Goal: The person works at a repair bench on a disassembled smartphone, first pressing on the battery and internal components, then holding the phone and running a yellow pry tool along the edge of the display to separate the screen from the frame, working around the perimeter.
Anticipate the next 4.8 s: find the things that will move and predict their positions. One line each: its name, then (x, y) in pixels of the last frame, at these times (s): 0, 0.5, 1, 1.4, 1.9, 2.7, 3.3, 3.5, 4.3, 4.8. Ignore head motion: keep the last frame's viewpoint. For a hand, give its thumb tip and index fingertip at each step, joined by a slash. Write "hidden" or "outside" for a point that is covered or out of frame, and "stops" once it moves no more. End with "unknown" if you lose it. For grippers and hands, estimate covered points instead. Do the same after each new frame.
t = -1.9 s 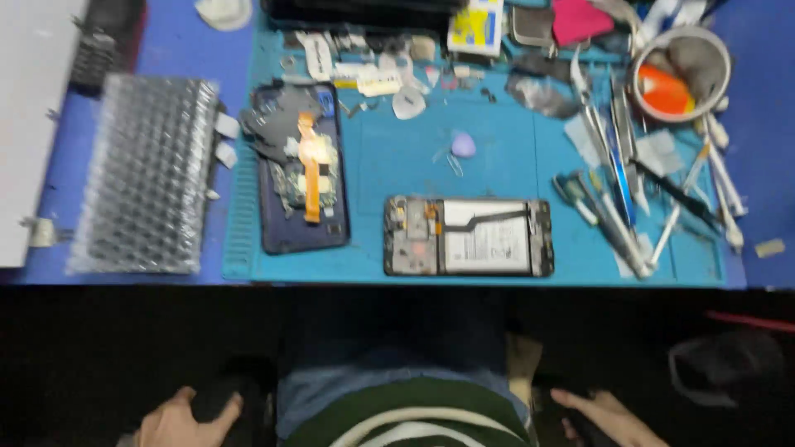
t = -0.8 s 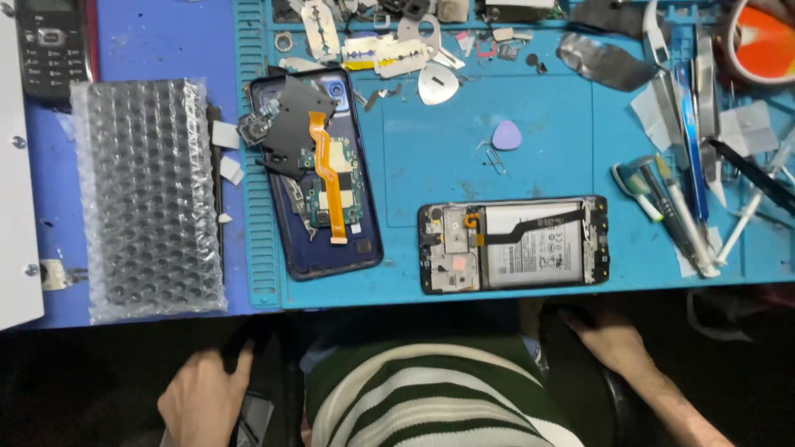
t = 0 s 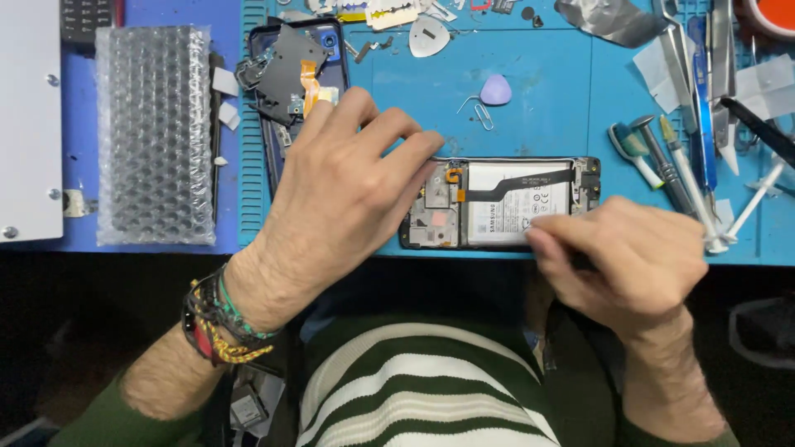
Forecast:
smartphone display and frame with battery: (499, 204) (486, 214) (485, 216) (477, 205) (486, 214) (463, 204) (452, 206) (451, 208) (446, 214) (513, 216)
thin white antenna cable: hidden (500, 157) (500, 157) (491, 159) (508, 173) (478, 189) hidden hidden (479, 160) (535, 171)
left hand: (427, 159)/(435, 137) (433, 157)/(445, 137) (427, 156)/(429, 146) (430, 153)/(434, 148) (426, 199)/(431, 177) (421, 206)/(419, 200) (414, 217)/(413, 220) (415, 219)/(413, 218) (424, 194)/(423, 173) (511, 178)/(512, 148)
right hand: (537, 222)/(543, 227) (521, 230)/(524, 235) (525, 228)/(524, 239) (587, 188)/(599, 167) (572, 176)/(569, 155) (499, 153)/(507, 141) (397, 107)/(411, 124) (371, 129)/(393, 153) (637, 179)/(643, 172) (605, 238)/(616, 221)

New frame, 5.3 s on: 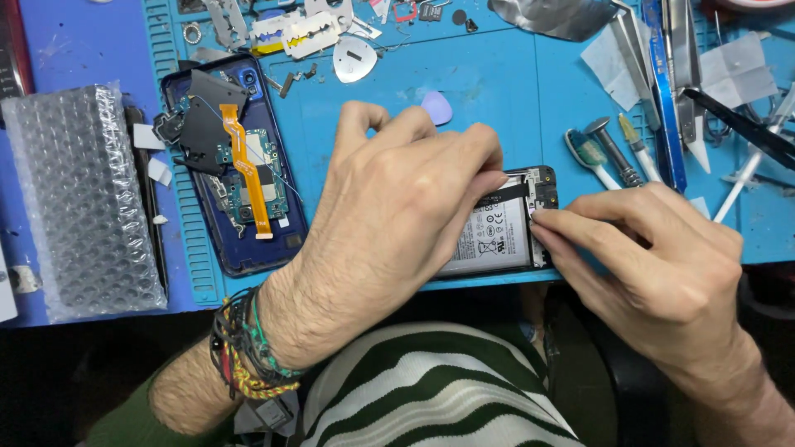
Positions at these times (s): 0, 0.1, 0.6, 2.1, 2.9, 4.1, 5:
smartphone display and frame with battery: (478, 225) (471, 226) (447, 229) (436, 242) (442, 233) (438, 240) (413, 239)
thin white antenna cable: (523, 186) (520, 190) (403, 140) (209, 165) stops
orange flex ribbon cable: (247, 170) (247, 170) (247, 170) (247, 170) (249, 170) (249, 151) (247, 172)
left hand: (494, 173)/(484, 169) (494, 170)/(485, 169) (362, 145)/(335, 151) (257, 386)/(243, 347) (263, 222)/(265, 219) (212, 197)/(229, 204) (395, 287)/(348, 208)
right hand: (550, 223)/(553, 213) (549, 223)/(551, 213) (550, 228)/(553, 213) (555, 226)/(553, 216) (566, 216)/(570, 203) (574, 222)/(573, 212) (592, 237)/(591, 240)

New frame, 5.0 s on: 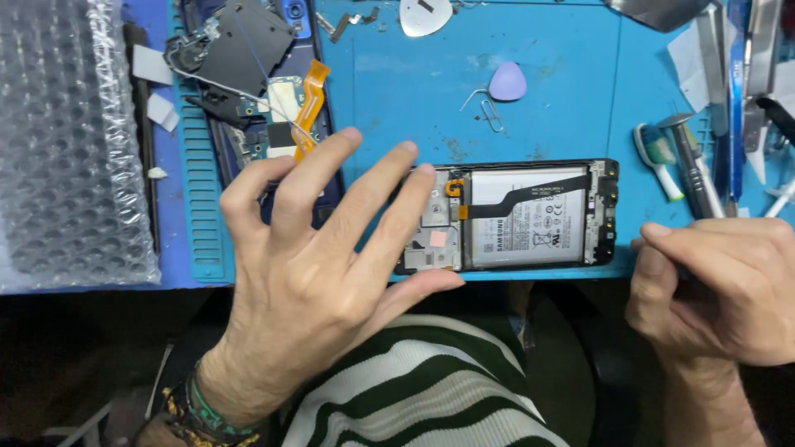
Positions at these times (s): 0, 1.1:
left hand: (472, 269)/(426, 173) (484, 273)/(453, 148)
right hand: (653, 231)/(657, 234) (512, 250)/(516, 205)

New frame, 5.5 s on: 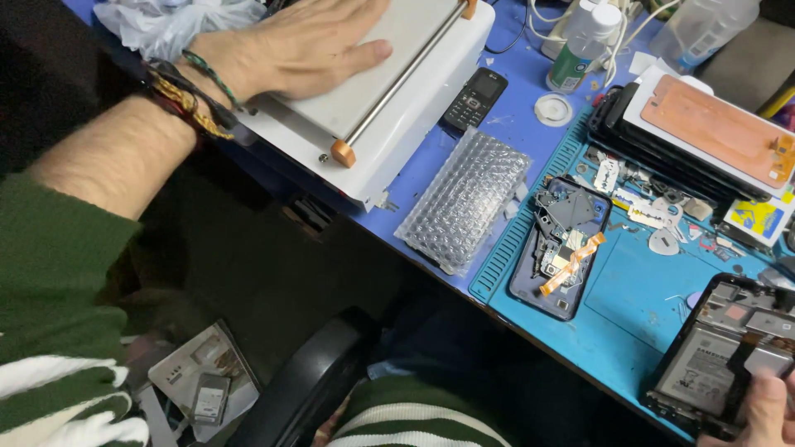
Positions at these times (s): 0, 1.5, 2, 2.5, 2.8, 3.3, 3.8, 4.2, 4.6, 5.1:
smartphone display and frame with battery: (727, 360) (719, 377) (730, 338) (710, 333) (662, 339) (675, 323) (662, 325) (665, 327) (664, 328) (671, 331)
left hand: (378, 46)/(378, 6) (599, 439)/(593, 340) (696, 332)/(769, 342) (665, 288)/(761, 349) (616, 332)/(609, 295) (631, 275)/(725, 338) (631, 275)/(724, 337) (638, 278)/(725, 339) (636, 279)/(718, 339) (651, 284)/(734, 345)
right hand: (773, 385)/(787, 369) (746, 420)/(765, 389) (671, 420)/(698, 398) (750, 429)/(737, 428) (725, 414)/(716, 423) (687, 433)/(723, 417) (655, 421)/(708, 424) (657, 425)/(704, 427) (654, 432)/(707, 427) (654, 435)/(706, 429)

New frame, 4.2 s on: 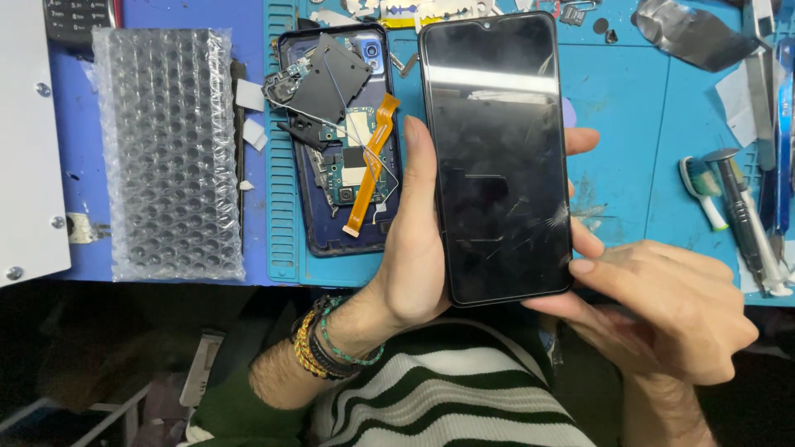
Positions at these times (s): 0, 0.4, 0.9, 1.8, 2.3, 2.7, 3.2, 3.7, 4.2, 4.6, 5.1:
smartphone display and frame with battery: (497, 159) (498, 160) (504, 164) (480, 203) (419, 406) (400, 403) (395, 368) (399, 372) (415, 356) (451, 244) (457, 260)
blade pry tool with yellow tape: (400, 15) (400, 15) (400, 15) (400, 15) (400, 15) (400, 15) outside outside (754, 36) (702, 82) (666, 114)
double-edge razor blade: (445, 9) (445, 9) (445, 9) (445, 9) (445, 9) (450, 1) outside outside outside stops
left hand: (401, 121)/(583, 132) (403, 122)/(578, 133) (416, 126)/(597, 139) (318, 257)/(528, 120) outside/(515, 309) outside/(514, 303) outside/(507, 272) outside/(505, 272) outside/(520, 246) (381, 293)/(349, 305) (368, 322)/(415, 234)
right hand: (536, 288)/(590, 269) (534, 299)/(593, 268) (535, 303)/(588, 277) (567, 275)/(586, 269) (646, 231)/(666, 211) (428, 16)/outside outside outside (789, 49)/outside (681, 135)/(708, 110) (686, 131)/(705, 119)

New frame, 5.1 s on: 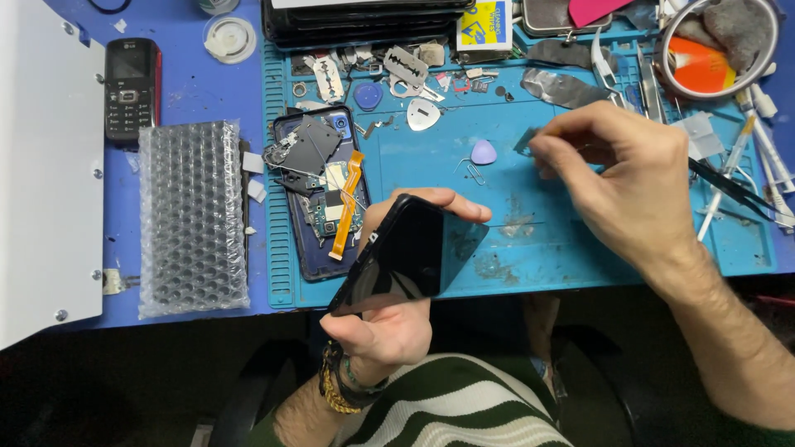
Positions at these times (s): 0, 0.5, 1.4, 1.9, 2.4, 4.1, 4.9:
smartphone display and frame with battery: (407, 256) (421, 214) (432, 169) (436, 144) (443, 143) (455, 157) (448, 169)
blade pry tool with yellow tape: (532, 142) (536, 178) (517, 140) (526, 149) (535, 158) (524, 190) (527, 206)
left hand: (343, 305)/(377, 243) (323, 249)/(438, 135) (347, 130)/(455, 96) (363, 128)/(463, 105) (372, 129)/(475, 111) (379, 142)/(475, 108) (360, 142)/(441, 102)
right hand: (537, 147)/(543, 138) (532, 196)/(555, 192) (508, 146)/(516, 122) unknown

